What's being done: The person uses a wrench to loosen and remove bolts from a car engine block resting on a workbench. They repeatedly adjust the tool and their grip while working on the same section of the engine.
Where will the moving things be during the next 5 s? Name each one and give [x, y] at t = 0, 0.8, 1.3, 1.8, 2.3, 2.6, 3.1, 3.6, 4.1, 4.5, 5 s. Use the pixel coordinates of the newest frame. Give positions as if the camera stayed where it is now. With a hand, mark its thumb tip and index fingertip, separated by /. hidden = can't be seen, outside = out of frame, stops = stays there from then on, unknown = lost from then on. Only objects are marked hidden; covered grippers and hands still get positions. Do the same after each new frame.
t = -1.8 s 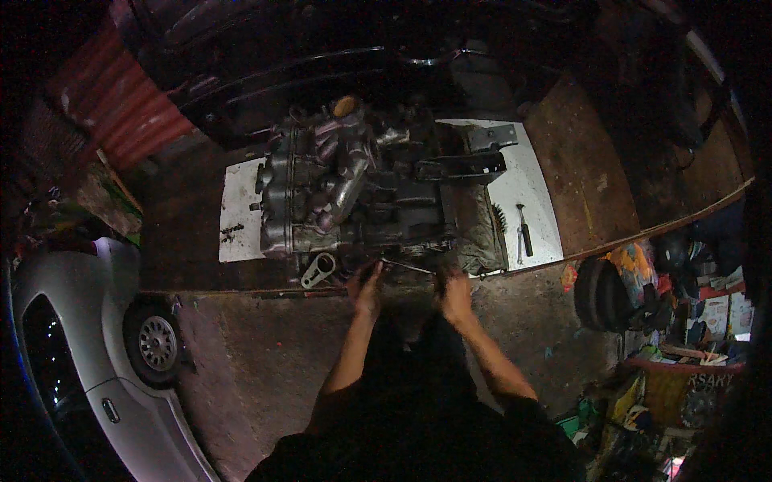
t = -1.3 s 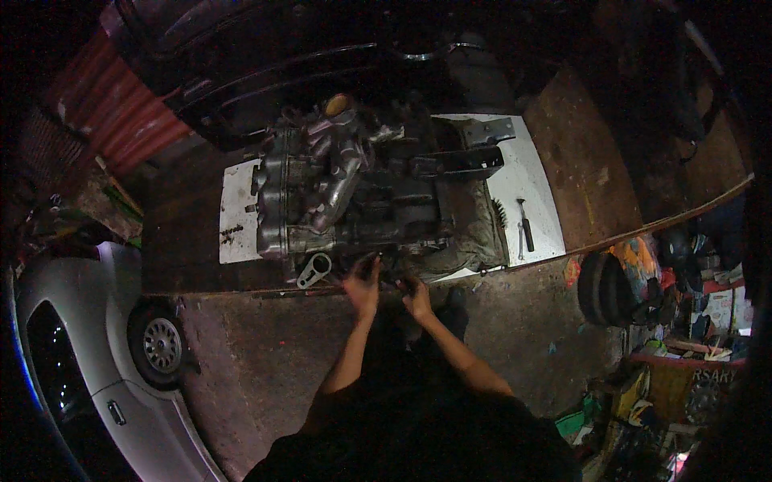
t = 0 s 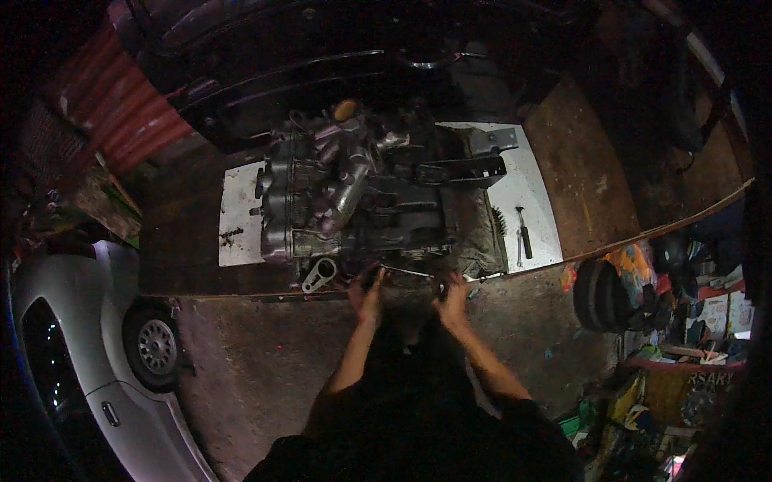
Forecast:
silver combination wrench: [413, 272] [389, 275] [417, 265] [404, 277] [389, 277] [396, 280] [417, 266] [397, 281] [388, 279] stops
right hand: [439, 288]/[437, 274] [388, 281]/[392, 271] [435, 289]/[431, 273] [419, 298]/[418, 282] [391, 285]/[389, 273] [401, 290]/[403, 270] [435, 293]/[426, 276] [404, 294]/[404, 280] [387, 286]/[387, 274] stops

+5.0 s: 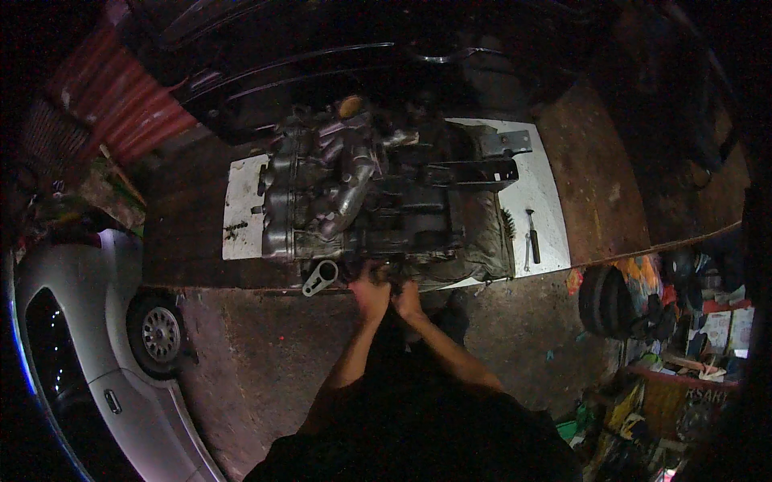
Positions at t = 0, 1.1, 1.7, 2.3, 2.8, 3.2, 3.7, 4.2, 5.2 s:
silver combination wrench: [394, 278] [414, 268] [430, 279] [451, 278] [453, 278] [449, 274] [451, 273] [451, 275] [421, 279]
left hand: [383, 274]/[379, 262] [387, 267]/[380, 260] [386, 266]/[385, 263] [379, 258]/[385, 257] [374, 259]/[388, 256] [377, 253]/[387, 253] [387, 253]/[384, 254] [381, 255]/[393, 251] [380, 266]/[379, 266]
right hand: [392, 291]/[389, 276] [434, 287]/[433, 271] [459, 303]/[454, 284] [468, 303]/[469, 290] [470, 301]/[469, 292] [465, 294]/[465, 290] [466, 294]/[468, 289] [466, 303]/[466, 295] [433, 301]/[434, 290]

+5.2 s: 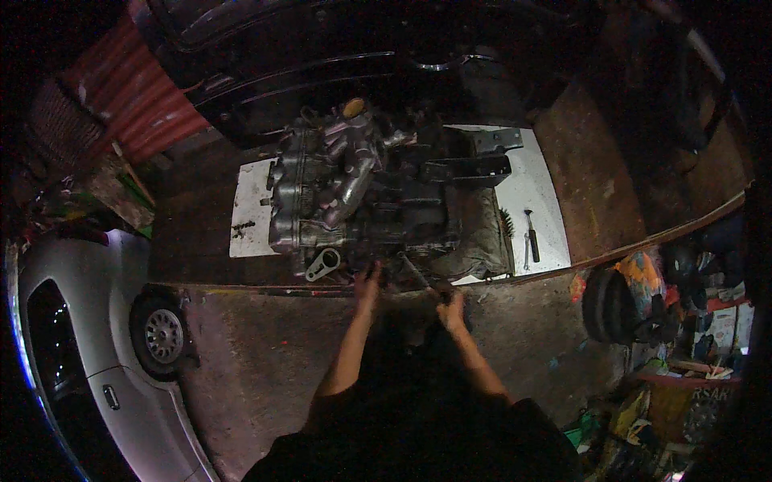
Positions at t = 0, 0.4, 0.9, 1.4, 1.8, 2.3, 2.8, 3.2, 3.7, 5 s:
silver combination wrench: [421, 277] [396, 283] [395, 275] [421, 260] [419, 260] [441, 277] [445, 274] [444, 275] [438, 296] [304, 326]
small dark bolt: hidden hidden hidden hidden hidden hidden [388, 257] [387, 259] [364, 304] [218, 339]
left hand: [381, 262]/[380, 262] [384, 262]/[378, 255] [385, 261]/[380, 255] [387, 260]/[382, 255] [380, 260]/[382, 257] [392, 255]/[385, 253] [386, 254]/[398, 252] [379, 256]/[393, 252] [360, 306]/[363, 299] [221, 341]/[219, 335]
right hand: [433, 299]/[434, 288] [407, 290]/[406, 285] [395, 283]/[398, 272] [443, 278]/[440, 268] [444, 288]/[445, 280] [463, 303]/[461, 284] [465, 299]/[465, 286] [464, 305]/[463, 287] [455, 312]/[456, 306] [315, 343]/[319, 341]

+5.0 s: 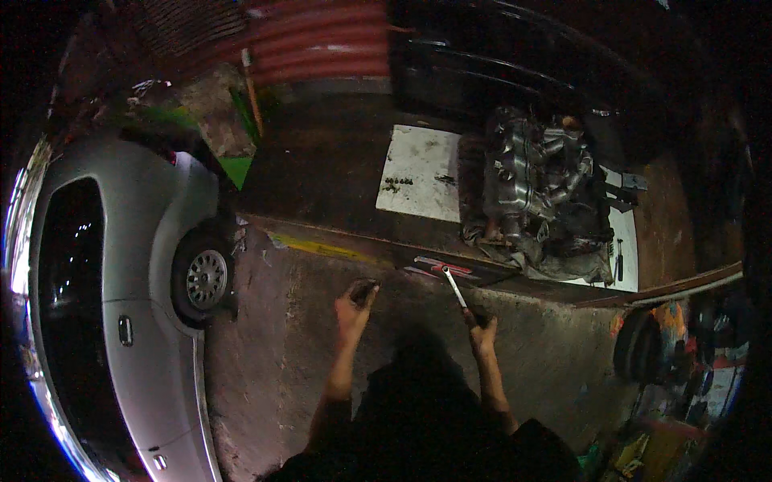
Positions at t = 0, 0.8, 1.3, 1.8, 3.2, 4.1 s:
silver combination wrench: [457, 293] [435, 232] [428, 244] [430, 246] [541, 294] [536, 257]
small dark bolt: [369, 288] [391, 193] [393, 198] hidden hidden hidden
left hand: [376, 291]/[370, 284] [389, 197]/[389, 193] [389, 204]/[388, 198] [409, 218]/[412, 215] [513, 279]/[511, 278] [508, 249]/[496, 241]
right hand: [467, 311]/[467, 310] [438, 246]/[438, 250] [433, 259]/[433, 261] [437, 270]/[440, 264] [548, 311]/[545, 314] [551, 268]/[548, 265]

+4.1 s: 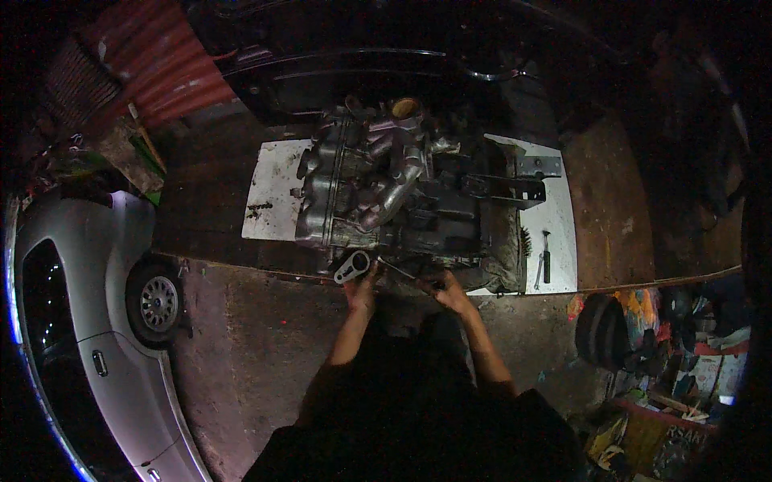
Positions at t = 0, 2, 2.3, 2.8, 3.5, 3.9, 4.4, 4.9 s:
silver combination wrench: [403, 274] [407, 280] [429, 260] [400, 275] [396, 271] [402, 270] [406, 270] [410, 266]
left hand: [369, 267]/[359, 258] [385, 269]/[388, 265] [395, 265]/[403, 259] [378, 261]/[376, 257] [381, 262]/[375, 261] [380, 264]/[374, 257] [380, 260]/[377, 260] [383, 266]/[382, 261]
right hand: [421, 287]/[423, 281] [418, 304]/[424, 292] [462, 287]/[465, 274] [411, 293]/[412, 286] [404, 283]/[408, 278] [409, 286]/[415, 276] [415, 296]/[420, 279] [438, 285]/[438, 282]

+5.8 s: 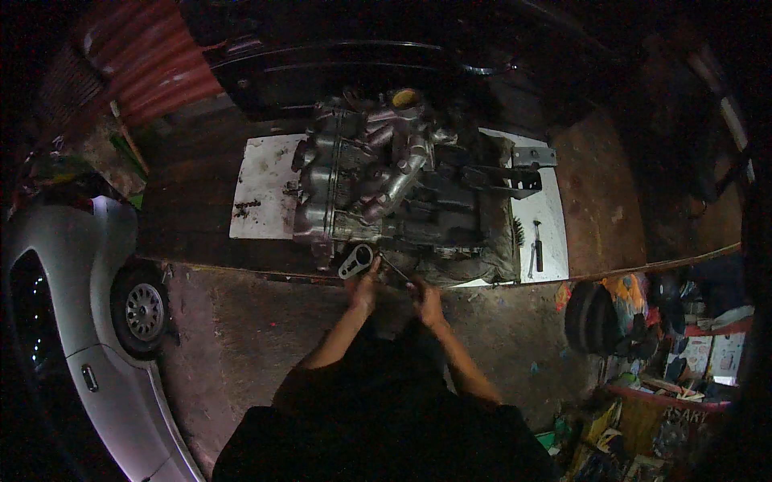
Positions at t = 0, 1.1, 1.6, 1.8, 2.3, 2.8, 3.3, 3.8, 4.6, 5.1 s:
silver combination wrench: [398, 272] [386, 270] [388, 271] [391, 268] [415, 259] [415, 280] [409, 268] [408, 268] [410, 287] [418, 267]
right hand: [415, 291]/[412, 276] [389, 275]/[388, 271] [394, 276]/[392, 270] [395, 281]/[396, 268] [442, 270]/[442, 265] [413, 281]/[418, 271] [440, 281]/[438, 278] [434, 278]/[424, 272] [409, 290]/[416, 278] [449, 280]/[452, 272]

